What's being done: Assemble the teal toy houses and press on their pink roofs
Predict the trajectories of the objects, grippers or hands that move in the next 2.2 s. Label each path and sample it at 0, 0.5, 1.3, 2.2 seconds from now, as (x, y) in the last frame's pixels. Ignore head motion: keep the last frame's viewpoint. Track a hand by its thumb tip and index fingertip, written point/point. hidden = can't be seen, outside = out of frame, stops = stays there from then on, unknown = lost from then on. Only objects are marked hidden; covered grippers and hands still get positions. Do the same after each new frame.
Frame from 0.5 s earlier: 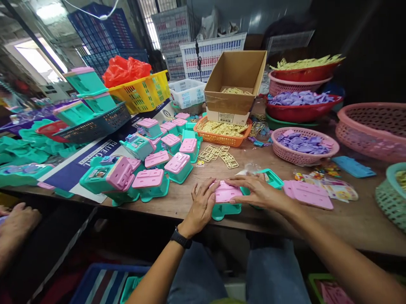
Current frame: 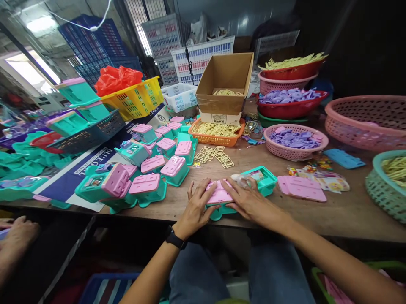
teal toy house with pink roof: (220, 198) (211, 189) (202, 180) (202, 180)
teal toy house body: (262, 181) (262, 181) (265, 200) (253, 201)
pink toy roof: (302, 187) (302, 187) (264, 182) (259, 185)
left hand: (216, 204)/(218, 184) (203, 193)/(207, 178) (258, 202)/(243, 165) (252, 182)/(251, 175)
right hand: (229, 200)/(220, 182) (259, 193)/(253, 177) (267, 193)/(256, 173) (266, 196)/(259, 176)

